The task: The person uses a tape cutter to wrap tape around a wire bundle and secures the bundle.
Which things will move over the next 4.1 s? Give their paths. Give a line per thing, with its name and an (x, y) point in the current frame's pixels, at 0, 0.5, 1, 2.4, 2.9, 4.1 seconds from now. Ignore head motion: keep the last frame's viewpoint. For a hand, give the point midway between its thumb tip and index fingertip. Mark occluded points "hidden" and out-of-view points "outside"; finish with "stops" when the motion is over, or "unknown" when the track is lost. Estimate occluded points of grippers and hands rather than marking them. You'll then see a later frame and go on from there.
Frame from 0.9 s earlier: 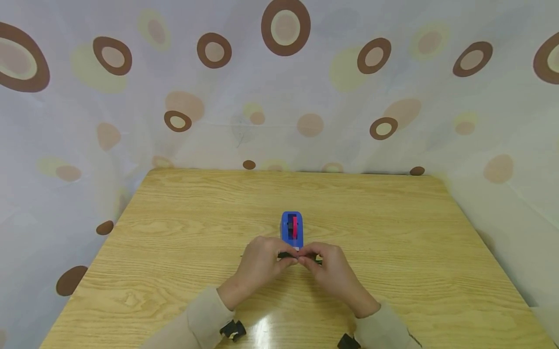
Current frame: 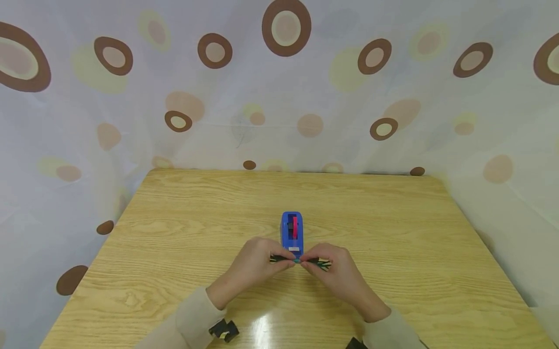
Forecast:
green wire bundle: (297, 261) (296, 273) (294, 283) (291, 293) (291, 296) hidden
left hand: (300, 258) (296, 270) (294, 280) (292, 290) (291, 293) unknown
right hand: (306, 260) (308, 271) (307, 280) (303, 291) (302, 292) unknown

